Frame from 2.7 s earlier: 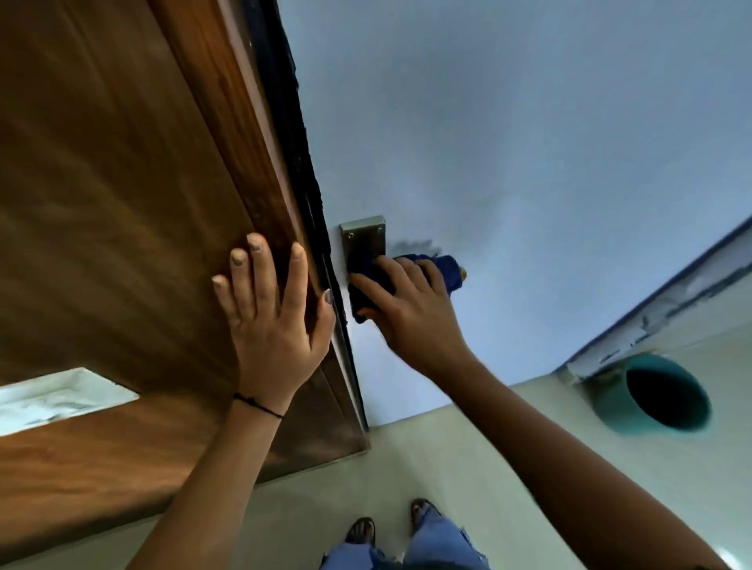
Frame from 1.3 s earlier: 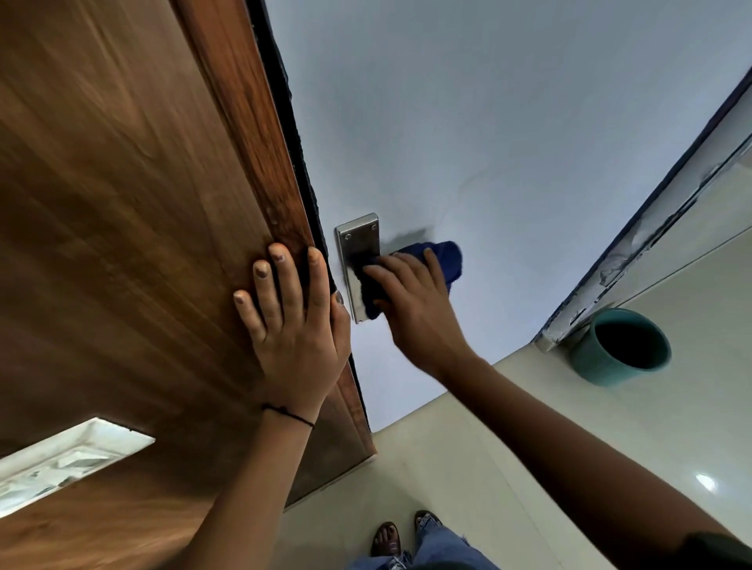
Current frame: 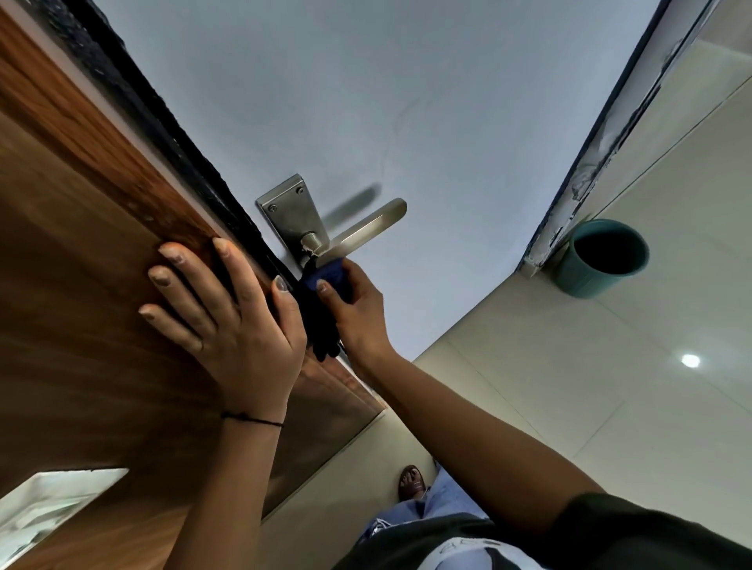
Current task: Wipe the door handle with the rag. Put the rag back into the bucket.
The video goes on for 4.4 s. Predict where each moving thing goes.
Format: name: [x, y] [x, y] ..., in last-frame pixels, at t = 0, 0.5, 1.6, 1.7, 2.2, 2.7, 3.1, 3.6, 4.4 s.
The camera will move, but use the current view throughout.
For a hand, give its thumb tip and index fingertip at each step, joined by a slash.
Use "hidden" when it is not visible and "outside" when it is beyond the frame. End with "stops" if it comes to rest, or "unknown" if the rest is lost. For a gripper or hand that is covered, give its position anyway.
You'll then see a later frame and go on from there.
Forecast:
dark blue rag: [322, 301] [361, 299] [374, 224] [331, 254] [352, 236] [376, 244] [342, 268] [361, 304] outside
left hand: [262, 277]/[204, 238] [263, 277]/[202, 241] [267, 281]/[204, 241] [267, 281]/[204, 241] [266, 283]/[202, 243] [266, 283]/[202, 241] [270, 285]/[205, 241] [281, 285]/[205, 243] outside
right hand: [323, 284]/[329, 262] [354, 282]/[363, 268] [384, 228]/[376, 206] [343, 261]/[335, 239] [360, 241]/[353, 229] [382, 242]/[383, 209] [363, 258]/[355, 245] [365, 291]/[371, 256] outside

